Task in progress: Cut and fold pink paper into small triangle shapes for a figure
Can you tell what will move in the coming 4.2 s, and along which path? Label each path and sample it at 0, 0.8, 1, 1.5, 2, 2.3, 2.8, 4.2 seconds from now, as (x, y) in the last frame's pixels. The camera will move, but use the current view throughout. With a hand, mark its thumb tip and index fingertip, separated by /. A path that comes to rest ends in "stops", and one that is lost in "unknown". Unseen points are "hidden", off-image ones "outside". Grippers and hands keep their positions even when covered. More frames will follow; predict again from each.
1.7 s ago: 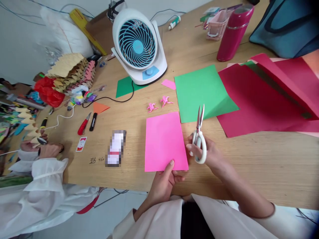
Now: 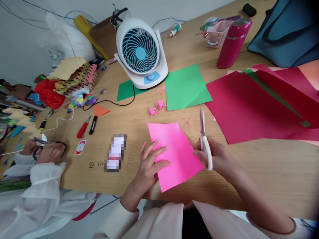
pink paper sheet: (174, 154) (177, 143) (176, 143) (173, 140) (169, 132) (169, 131) (171, 131) (173, 135)
white-handled scissors: (204, 140) (201, 138) (201, 137) (202, 137) (220, 174) (220, 176) (219, 174) (217, 170)
left hand: (164, 163)/(170, 165) (153, 162)/(166, 156) (167, 166)/(176, 160) (177, 150)/(184, 162) (174, 141)/(178, 150) (174, 138)/(179, 147) (177, 136)/(182, 146) (184, 143)/(183, 154)
right hand: (193, 150)/(199, 149) (189, 150)/(196, 145) (189, 149)/(195, 144) (193, 147)/(198, 145) (228, 173)/(211, 190) (226, 171)/(211, 189) (222, 169)/(211, 187) (219, 161)/(208, 178)

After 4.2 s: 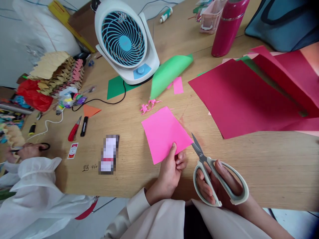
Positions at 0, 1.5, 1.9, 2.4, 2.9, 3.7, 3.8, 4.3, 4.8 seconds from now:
pink paper sheet: (165, 134) (166, 140) (165, 140) (164, 142) (165, 144) (165, 144) (163, 143) (144, 141) (139, 142)
white-handled scissors: (211, 169) (203, 166) (200, 165) (197, 164) (196, 163) (196, 162) (198, 163) (200, 153) (191, 149)
left hand: (177, 142)/(177, 153) (175, 148)/(177, 162) (174, 149)/(177, 168) (174, 152)/(177, 170) (175, 153)/(180, 170) (175, 153)/(178, 169) (173, 153)/(175, 168) (154, 149)/(152, 156) (151, 147)/(149, 156)
right hand: (214, 160)/(201, 178) (203, 157)/(193, 174) (200, 156)/(192, 173) (197, 154)/(189, 169) (196, 152)/(190, 169) (195, 152)/(189, 169) (198, 155)/(190, 171) (200, 159)/(207, 160) (193, 127)/(194, 123)

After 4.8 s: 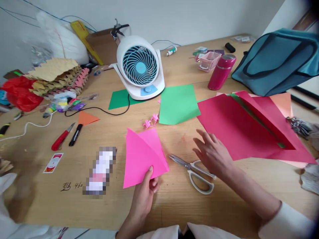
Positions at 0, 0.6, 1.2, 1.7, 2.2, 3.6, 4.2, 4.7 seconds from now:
pink paper sheet: (143, 159) (145, 157) (147, 156) (146, 156) (152, 153) (164, 154) (178, 150) (190, 153)
pink paper sheet: hidden hidden hidden hidden hidden hidden (153, 151) (159, 154)
white-handled scissors: (193, 171) (193, 171) (193, 171) (193, 171) (194, 169) (210, 134) (220, 138) (220, 138)
light green paper sheet: (178, 104) (188, 105) (239, 126) (227, 122) stops
left hand: (155, 166)/(152, 175) (155, 166)/(150, 176) (158, 167)/(153, 171) (156, 167)/(153, 174) (161, 169)/(160, 180) (165, 177)/(163, 196) (162, 171)/(160, 174) (154, 157)/(154, 158)
right hand: (196, 148)/(196, 144) (202, 127)/(201, 123) (266, 158)/(263, 162) (220, 160)/(217, 159) (198, 182)/(197, 180) (216, 141)/(218, 135) (196, 147)/(194, 147) (203, 142)/(201, 140)

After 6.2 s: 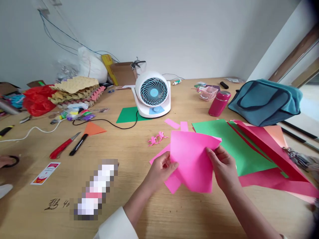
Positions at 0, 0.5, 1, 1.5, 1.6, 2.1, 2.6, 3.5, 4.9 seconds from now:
pink paper sheet: (193, 160) (194, 158) (186, 166) (194, 181) (192, 171) (187, 166) (190, 169) (191, 149) (183, 167)
left hand: (179, 161)/(179, 161) (169, 159)/(176, 157) (169, 161)/(171, 159) (170, 166)/(170, 164) (169, 161)/(169, 161) (166, 162)/(173, 154) (167, 163)/(175, 154) (168, 158)/(165, 167) (170, 164)/(171, 154)
right hand: (207, 148)/(205, 145) (207, 161)/(203, 159) (202, 165)/(201, 163) (210, 167)/(207, 167) (208, 165)/(206, 161) (201, 162)/(198, 161) (205, 155)/(200, 159) (205, 158)/(206, 166) (205, 161)/(198, 157)

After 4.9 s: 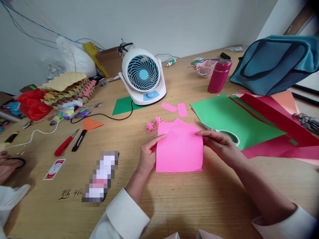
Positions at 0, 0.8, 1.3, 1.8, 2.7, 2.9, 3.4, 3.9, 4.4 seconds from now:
pink paper sheet: (180, 148) (179, 148) (178, 144) (180, 134) (180, 150) (180, 150) (181, 147) stops
left hand: (167, 146)/(167, 136) (170, 151)/(171, 140) (169, 150)/(169, 138) (169, 145)/(171, 146) (168, 145)/(168, 145) (169, 145)/(168, 146) (167, 143)/(166, 145) (167, 143)/(158, 129) (168, 143)/(162, 131)
right hand: (203, 138)/(195, 135) (197, 155)/(183, 143) (196, 158)/(184, 150) (196, 143)/(190, 142) (192, 145)/(191, 150) (196, 139)/(193, 143) (197, 137)/(199, 140) (198, 137)/(202, 131) (198, 136)/(202, 138)

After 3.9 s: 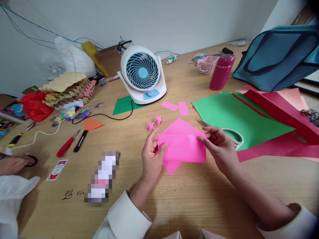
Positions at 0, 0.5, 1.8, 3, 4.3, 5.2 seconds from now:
pink paper sheet: (183, 147) (184, 148) (185, 149) (183, 173) (184, 175) (183, 172)
left hand: (168, 143)/(159, 129) (168, 143)/(162, 131) (168, 144)/(167, 148) (179, 159)/(178, 167) (180, 160)/(177, 166) (179, 156)/(176, 164)
right hand: (200, 136)/(204, 130) (200, 135)/(204, 138) (197, 140)/(205, 144) (188, 154)/(196, 159) (186, 154)/(190, 159) (192, 149)/(187, 144)

